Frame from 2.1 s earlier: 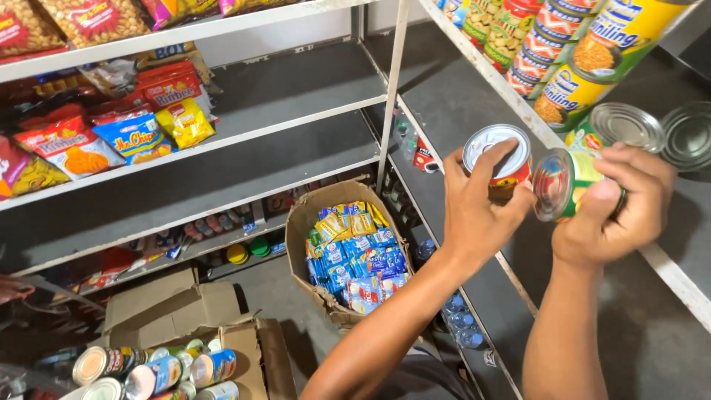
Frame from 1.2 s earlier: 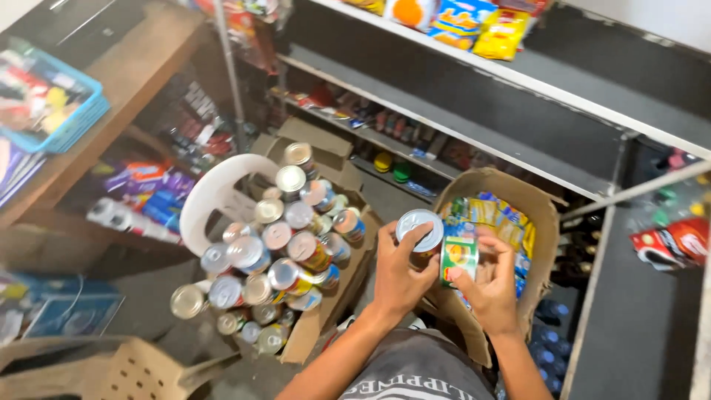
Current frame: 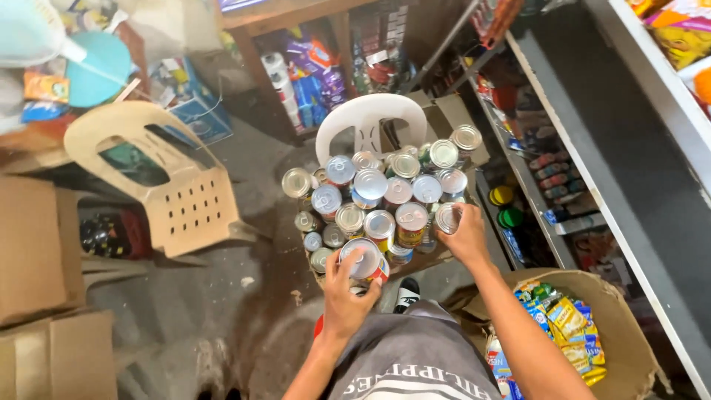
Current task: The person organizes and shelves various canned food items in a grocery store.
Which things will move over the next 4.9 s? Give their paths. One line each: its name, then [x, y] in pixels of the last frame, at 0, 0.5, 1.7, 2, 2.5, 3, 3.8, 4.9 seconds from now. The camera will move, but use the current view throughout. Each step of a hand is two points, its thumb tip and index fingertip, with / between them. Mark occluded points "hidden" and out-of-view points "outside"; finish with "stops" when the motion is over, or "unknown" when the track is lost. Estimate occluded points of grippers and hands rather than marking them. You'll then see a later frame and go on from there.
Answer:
red can with silver pull-tab lid: [363, 262] [315, 275] [328, 240] [331, 236] [339, 224] [339, 224] hidden hidden
green Del Monte can: [450, 219] [444, 235] [457, 204] [457, 204] [457, 204] [457, 204] [457, 204] hidden
left hand: [377, 281]/[362, 250] [330, 288]/[300, 259] [338, 255]/[315, 223] [343, 252]/[314, 218] [362, 264]/[344, 238] [440, 279]/[444, 269] outside outside
right hand: [438, 233]/[457, 205] [431, 248]/[460, 215] [451, 269]/[469, 251] [454, 271]/[473, 255] [467, 281]/[483, 269] [492, 316]/[499, 309] outside outside

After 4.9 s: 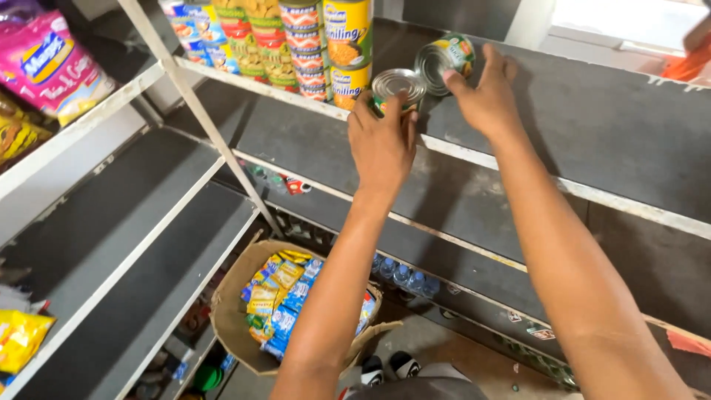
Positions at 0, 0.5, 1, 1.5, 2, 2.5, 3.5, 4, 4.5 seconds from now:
green Del Monte can: [397, 93] [400, 98] [455, 112] [623, 198] [702, 248] outside outside outside outside
green Del Monte can: [444, 62] [451, 76] [542, 90] [670, 155] outside outside outside outside outside
left hand: [411, 114]/[400, 90] [417, 118]/[403, 97] [470, 139]/[454, 117] [630, 218]/[610, 133] outside/[676, 175] outside outside outside outside
right hand: [449, 75]/[491, 45] [444, 83]/[467, 77] [540, 99]/[570, 93] [656, 176]/[704, 162] [707, 224]/outside outside outside outside outside

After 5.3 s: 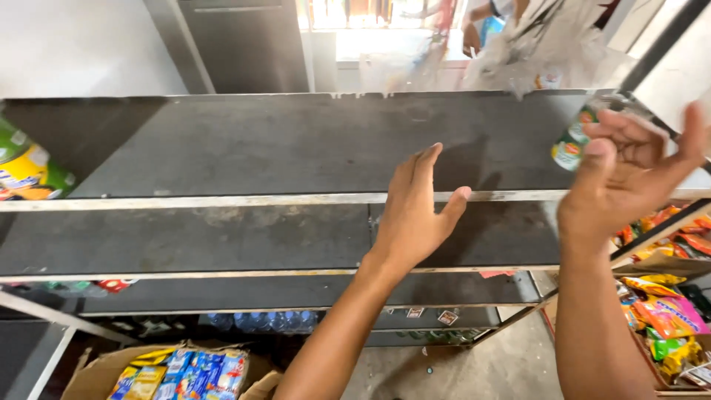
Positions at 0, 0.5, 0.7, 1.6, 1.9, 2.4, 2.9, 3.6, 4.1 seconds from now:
yellow Giniling can: [9, 142] [9, 142] [9, 142] outside outside [152, 74] [382, 71] [584, 133] [587, 142]
yellow Giniling can: [33, 178] [33, 178] [33, 178] [18, 153] [14, 150] [167, 142] [334, 138] [500, 130] [539, 132]
left hand: [464, 192]/[434, 145] [228, 199]/[181, 162] [75, 200]/[8, 185] [23, 149]/outside [31, 146]/outside [175, 149]/[93, 111] [342, 159]/[289, 109] [507, 155]/[478, 100] [542, 154]/[515, 103]
right hand: [599, 134]/[688, 110] [300, 163]/[319, 130] [166, 188]/[171, 145] outside outside [108, 109]/[120, 49] [346, 102]/[401, 58] [558, 156]/[631, 129] [564, 170]/[628, 144]

